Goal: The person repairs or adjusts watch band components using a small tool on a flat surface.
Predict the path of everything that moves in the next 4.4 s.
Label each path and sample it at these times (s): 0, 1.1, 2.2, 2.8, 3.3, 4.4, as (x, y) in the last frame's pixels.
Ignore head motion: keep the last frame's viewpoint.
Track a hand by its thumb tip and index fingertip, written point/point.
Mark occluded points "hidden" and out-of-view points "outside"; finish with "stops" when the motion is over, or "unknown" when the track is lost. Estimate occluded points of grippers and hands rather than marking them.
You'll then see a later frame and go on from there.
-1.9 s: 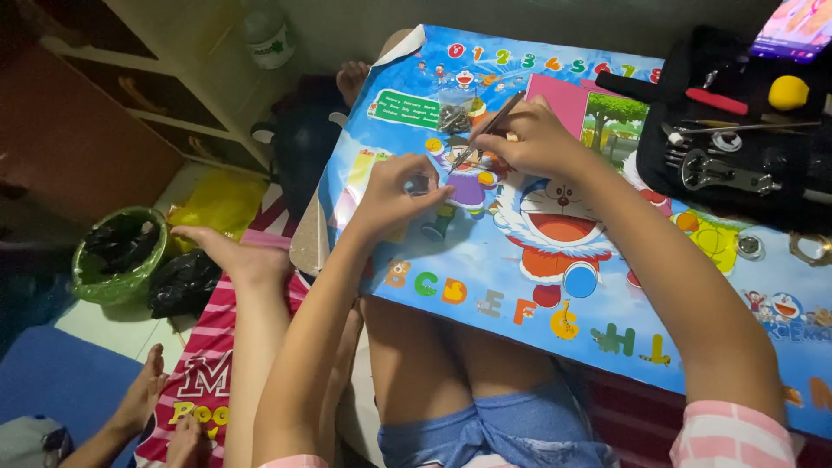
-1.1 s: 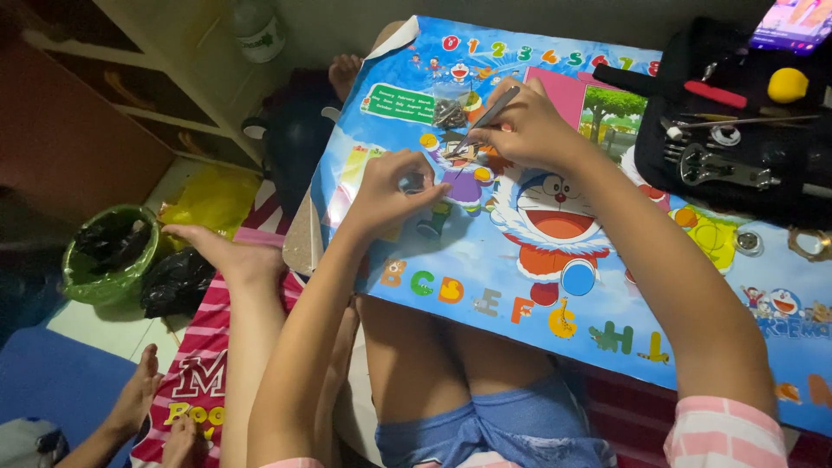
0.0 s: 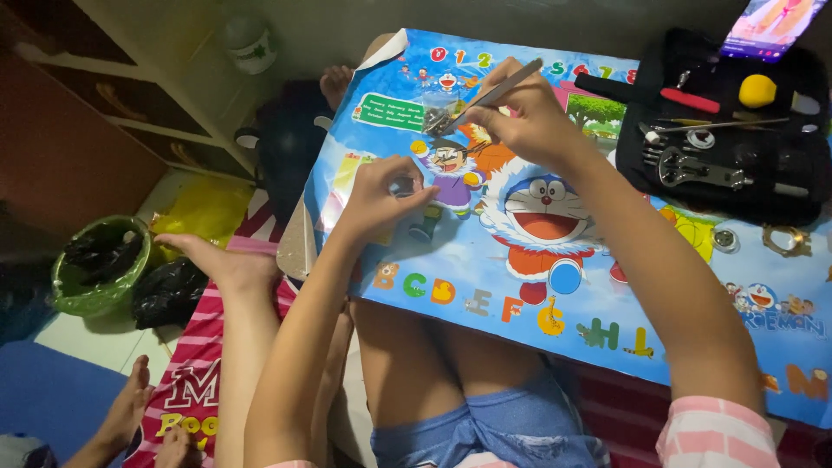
metal tweezers: (485, 97) (479, 142) (475, 143) (473, 141) (501, 102) (463, 146)
right hand: (464, 115)/(473, 125) (467, 157)/(501, 158) (464, 163)/(475, 158) (467, 166)/(470, 158) (477, 129)/(484, 128) (454, 172)/(451, 165)

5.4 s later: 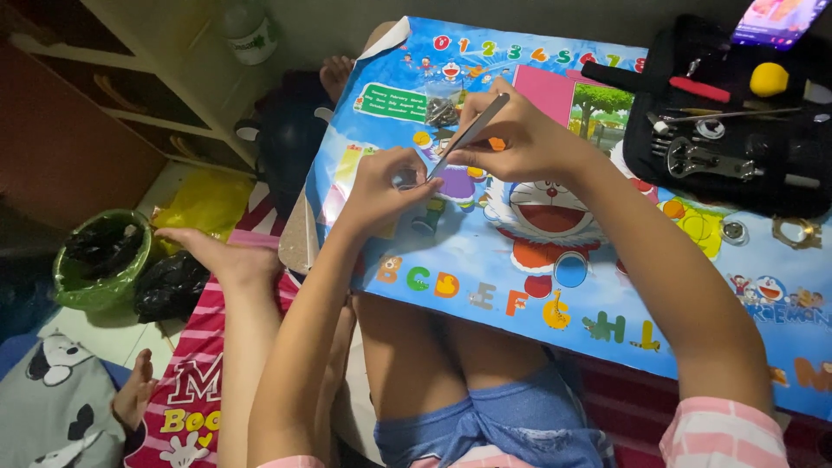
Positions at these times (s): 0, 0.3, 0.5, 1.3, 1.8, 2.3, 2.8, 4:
metal tweezers: (467, 137) (466, 136) (466, 135) (475, 124) (475, 117) (476, 124) (474, 122) (488, 139)
right hand: (452, 164)/(452, 156) (452, 162)/(450, 156) (451, 162)/(449, 156) (455, 150)/(455, 146) (458, 144)/(471, 147) (466, 140)/(495, 143) (464, 140)/(470, 137) (483, 161)/(492, 154)

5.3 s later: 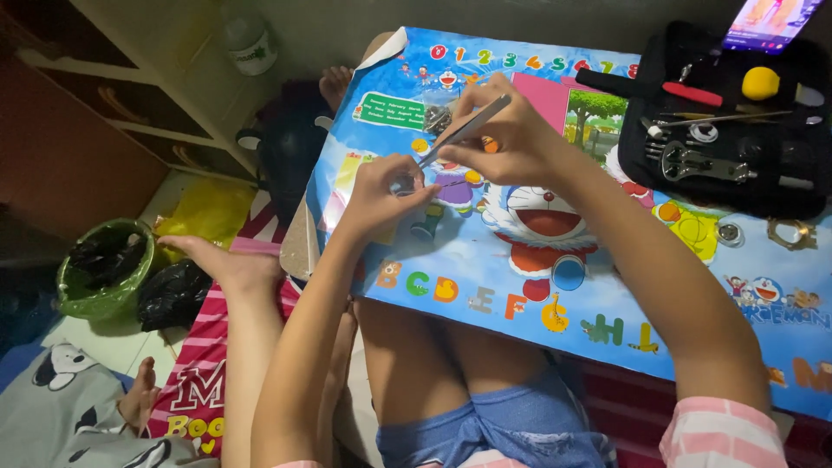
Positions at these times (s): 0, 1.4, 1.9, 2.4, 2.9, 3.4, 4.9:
metal tweezers: (462, 133) (470, 143) (489, 114) (470, 136) (438, 175) (468, 134) (478, 110)
right hand: (444, 156)/(445, 152) (463, 167)/(470, 159) (470, 138)/(476, 135) (460, 170)/(463, 167) (440, 209)/(476, 206) (459, 149)/(494, 168) (464, 132)/(461, 133)

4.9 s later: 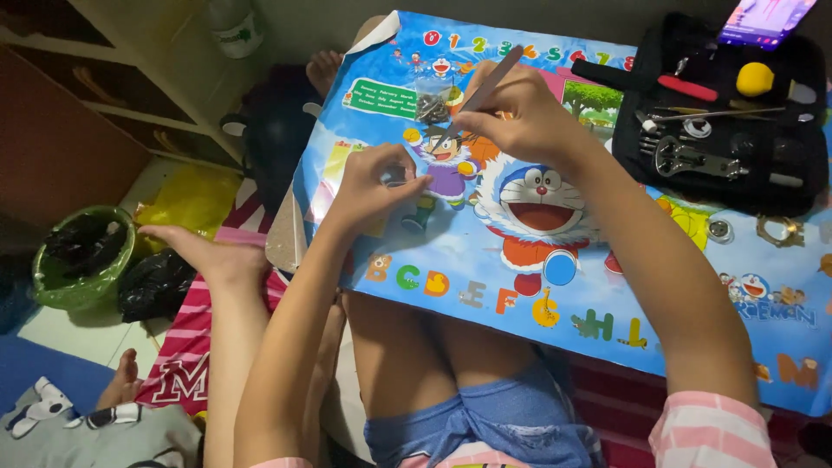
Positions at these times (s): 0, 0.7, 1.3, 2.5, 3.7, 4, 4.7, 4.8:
metal tweezers: (474, 100) (473, 127) (470, 133) (523, 96) (550, 88) (533, 94) stops
small clear plastic cup: (393, 174) (395, 179) (393, 178) (395, 179) (408, 176) (407, 173) (392, 157) (383, 150)
left hand: (430, 180)/(413, 181) (429, 184)/(415, 184) (429, 182)/(414, 182) (430, 182)/(416, 185) (435, 186)/(423, 183) (436, 184)/(421, 178) (424, 169)/(407, 167) (415, 160)/(397, 155)
right hand: (459, 123)/(456, 124) (468, 144)/(485, 146) (463, 156)/(471, 150) (510, 107)/(517, 125) (535, 82)/(525, 93) (519, 89)/(514, 97) stops

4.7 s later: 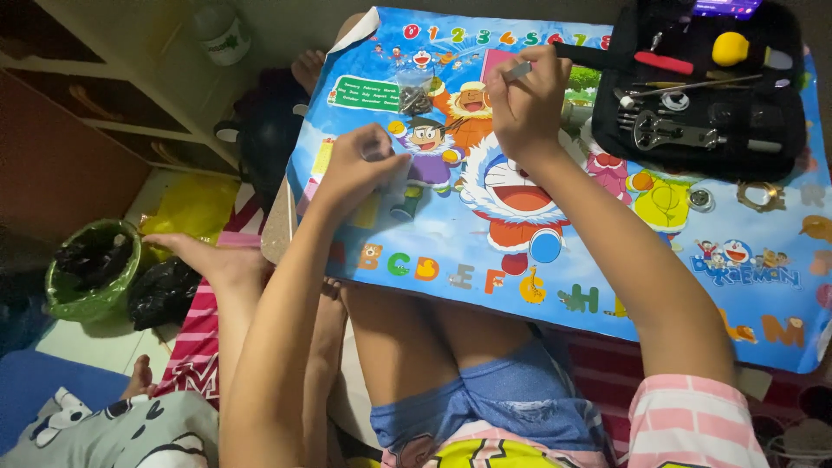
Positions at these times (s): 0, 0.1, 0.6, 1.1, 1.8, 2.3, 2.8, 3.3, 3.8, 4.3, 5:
metal tweezers: (511, 75) (512, 74) (511, 75) (509, 75) (501, 91) (495, 95) (497, 91) (487, 76) (436, 107) (494, 91) (486, 83)
right hand: (495, 75)/(489, 83) (494, 73)/(487, 85) (493, 76)/(488, 88) (490, 76)/(487, 86) (491, 99)/(489, 94) (492, 104)/(486, 100) (490, 101)/(489, 103) (466, 92)/(468, 101) (416, 124)/(412, 117) (478, 113)/(479, 106) (466, 102)/(468, 100)

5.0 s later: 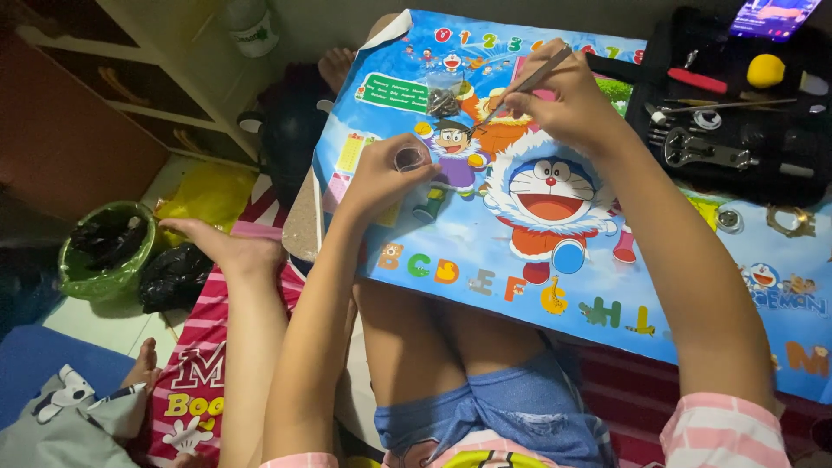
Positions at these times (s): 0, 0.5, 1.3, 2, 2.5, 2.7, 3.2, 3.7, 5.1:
metal tweezers: (523, 88) (470, 105) (526, 96) (467, 117) (504, 98) (501, 93) (491, 91) (482, 95) (499, 98)
right hand: (501, 107)/(503, 104) (446, 132)/(445, 121) (514, 109)/(512, 107) (446, 136)/(439, 127) (490, 117)/(493, 113) (486, 109)/(505, 115) (478, 103)/(500, 115) (473, 107)/(488, 117) (487, 112)/(490, 111)

